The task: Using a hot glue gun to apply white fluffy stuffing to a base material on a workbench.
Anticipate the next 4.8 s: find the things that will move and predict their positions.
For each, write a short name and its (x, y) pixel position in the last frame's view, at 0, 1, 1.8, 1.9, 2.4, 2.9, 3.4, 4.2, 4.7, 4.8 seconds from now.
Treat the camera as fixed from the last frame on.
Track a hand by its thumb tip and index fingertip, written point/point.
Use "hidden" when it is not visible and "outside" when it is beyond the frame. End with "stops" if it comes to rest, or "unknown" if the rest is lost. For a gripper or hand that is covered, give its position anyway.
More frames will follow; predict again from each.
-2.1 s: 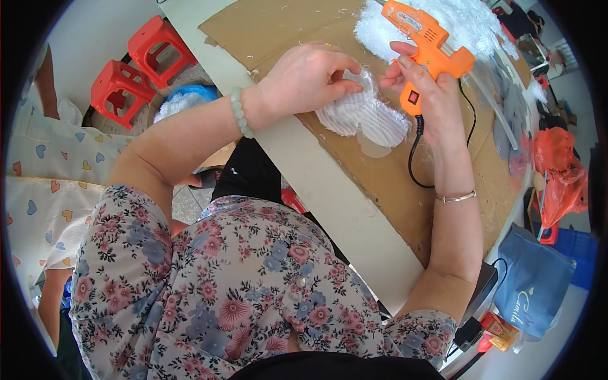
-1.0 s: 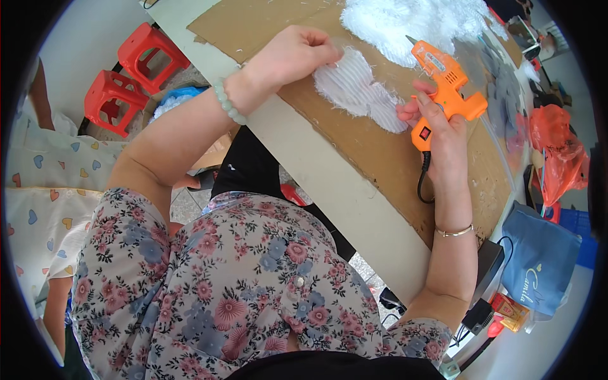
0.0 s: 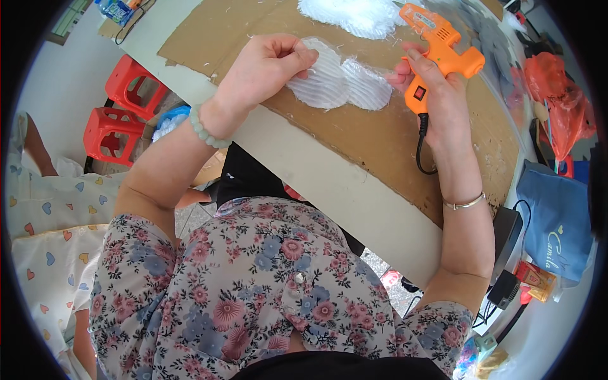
orange hot glue gun: (437, 49) (404, 45) (406, 44) (408, 44) (449, 40) (481, 95) (457, 114) (448, 109) (437, 98) (437, 98)
white ribbed furry fabric piece: (338, 81) (338, 81) (334, 74) (336, 75) (353, 80) (370, 88) (370, 86) (362, 81) (364, 86) (365, 87)
translucent plastic oval: (318, 63) (317, 68) (319, 72) (322, 74) (329, 61) hidden hidden (335, 62) stops
left hand: (315, 54)/(310, 67) (313, 61)/(303, 70) (311, 57)/(306, 41) (312, 61)/(309, 44) (317, 90)/(334, 78) (336, 116)/(344, 87) (330, 134)/(346, 98) (338, 138)/(343, 102) (343, 144)/(336, 114) (346, 146)/(337, 116)
right hand: (415, 54)/(407, 46) (384, 59)/(378, 51) (380, 60)/(376, 52) (380, 60)/(377, 52) (424, 50)/(411, 41) (457, 121)/(456, 98) (447, 147)/(447, 127) (439, 139)/(446, 130) (430, 131)/(440, 122) (430, 130)/(440, 121)

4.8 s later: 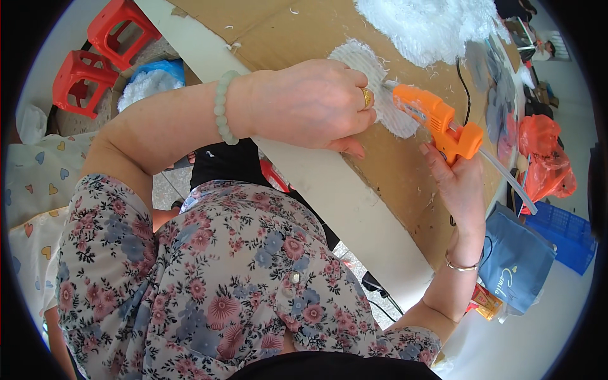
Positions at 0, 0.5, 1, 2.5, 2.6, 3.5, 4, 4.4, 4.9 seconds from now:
orange hot glue gun: (440, 120) (439, 110) (431, 95) (425, 89) (425, 88) (435, 98) (445, 113) (448, 128) (447, 138)
white ribbed furry fabric piece: (379, 92) (386, 98) (386, 97) (381, 96) (381, 96) (383, 94) (378, 90) (373, 83) (372, 82)
left hand: (349, 145)/(347, 114) (356, 151)/(348, 120) (346, 151)/(358, 120) (346, 154)/(355, 121) (346, 154)/(354, 121) (356, 149)/(340, 119) (351, 138)/(338, 109) (347, 129)/(338, 101) (337, 123)/(349, 99)
right hand: (427, 146)/(436, 140) (426, 138)/(436, 132) (418, 122)/(428, 114) (415, 117)/(423, 112) (414, 116)/(422, 111) (429, 131)/(436, 119) (438, 145)/(446, 135) (439, 159)/(447, 147) (438, 167)/(446, 159)

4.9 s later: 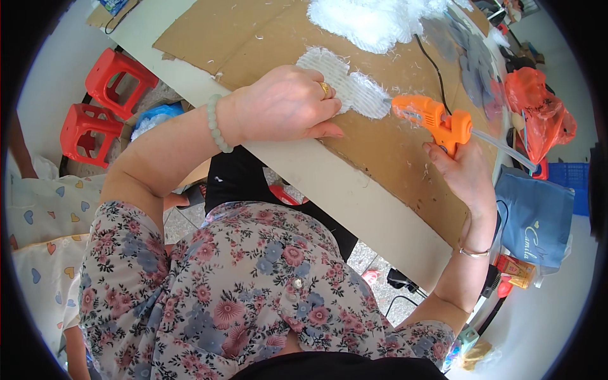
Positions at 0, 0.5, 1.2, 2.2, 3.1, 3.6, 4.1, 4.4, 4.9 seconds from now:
orange hot glue gun: (434, 118) (435, 77) (411, 81) (407, 83) (435, 89) (437, 87) (406, 70) (409, 79) (409, 73)
white ribbed furry fabric piece: (346, 85) (345, 84) (327, 90) (330, 102) (354, 105) (357, 106) (356, 106) (359, 111) (356, 105)
left hand: (323, 131)/(327, 106) (327, 133)/(324, 108) (333, 52)/(331, 49) (323, 91)/(332, 78) (336, 108)/(344, 93) (339, 99)/(367, 96) (333, 99)/(359, 98) (336, 103)/(358, 105) (338, 100)/(347, 95)
right hand: (432, 150)/(440, 140) (418, 83)/(407, 77) (395, 87)/(382, 81) (385, 89)/(377, 83) (416, 89)/(409, 85) (417, 87)/(411, 82) (386, 81)/(381, 77) (385, 91)/(381, 89) (387, 82)/(383, 80)

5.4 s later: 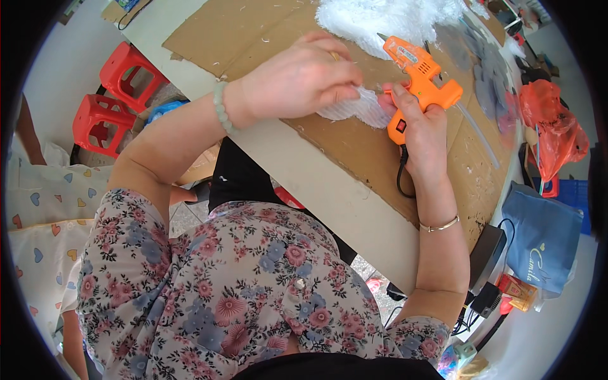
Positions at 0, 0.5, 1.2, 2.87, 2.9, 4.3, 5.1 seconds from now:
orange hot glue gun: (422, 78) (434, 77) (390, 85) (382, 96) (384, 95) (422, 83) (421, 80)
white ribbed furry fabric piece: (357, 106) (344, 93) stops
left hand: (351, 97)/(354, 85) (292, 59)/(297, 51) (312, 67)/(315, 61) (311, 57)/(317, 52) (311, 57)/(317, 52) (327, 44)/(340, 39) (320, 46)/(322, 44)
right hand: (400, 86)/(396, 84) (409, 92)/(408, 85) (380, 104)/(383, 102) (378, 118)/(380, 113) (379, 119)/(381, 112) (416, 85)/(399, 95) (417, 84)/(398, 91)

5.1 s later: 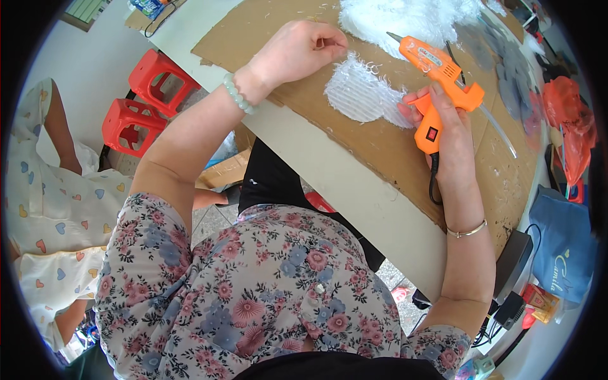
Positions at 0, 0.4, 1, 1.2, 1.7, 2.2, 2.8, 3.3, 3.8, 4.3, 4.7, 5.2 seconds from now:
orange hot glue gun: (443, 78) (443, 77) (421, 90) (404, 96) (397, 94) (401, 101) (455, 88) (442, 101) (439, 106) (432, 108) (429, 110) (413, 106)
white ribbed furry fabric piece: (366, 93) (365, 93) (367, 99) (362, 102) (361, 103) (357, 82) (379, 95) (374, 95) (379, 95) (376, 95) (370, 96) (363, 95)
left hand: (338, 47)/(340, 45) (344, 42)/(346, 38) (330, 83)/(325, 81) (329, 81)/(326, 81) (334, 81)/(330, 78) (333, 78)/(329, 77) (345, 82)/(343, 80) (347, 77)/(349, 68) (349, 119)/(365, 103) (351, 113)/(362, 96) (334, 92)/(362, 86) (339, 76)/(366, 73)
right hand: (439, 82)/(421, 90) (436, 84)/(419, 91) (418, 112)/(412, 110) (399, 119)/(398, 118) (390, 120)/(397, 120) (396, 128)/(406, 129) (450, 116)/(450, 118) (437, 124)/(439, 127) (434, 130)/(439, 134) (430, 139)/(432, 129) (427, 141)/(430, 131) (410, 136)/(415, 120)

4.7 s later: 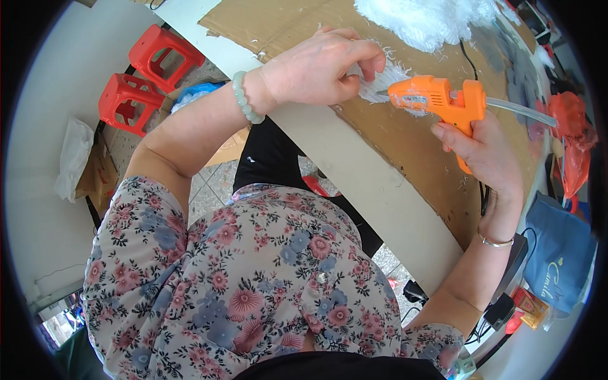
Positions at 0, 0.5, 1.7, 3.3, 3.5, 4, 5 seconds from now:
orange hot glue gun: (441, 101) (426, 95) (478, 67) (457, 71) stops
white ribbed furry fabric piece: (382, 80) (374, 78) (392, 82) (397, 80) (390, 75) (386, 73) (385, 68)
left hand: (344, 73)/(374, 69) (350, 56)/(379, 56) (360, 66)/(372, 70) (363, 76)/(371, 78) (352, 65)/(370, 68) (350, 83)/(353, 77) (374, 47)/(365, 36)
right hand: (436, 132)/(440, 122) (421, 125)/(426, 109) (475, 77)/(457, 82) (452, 76)/(437, 84) (449, 77)/(435, 85) stops

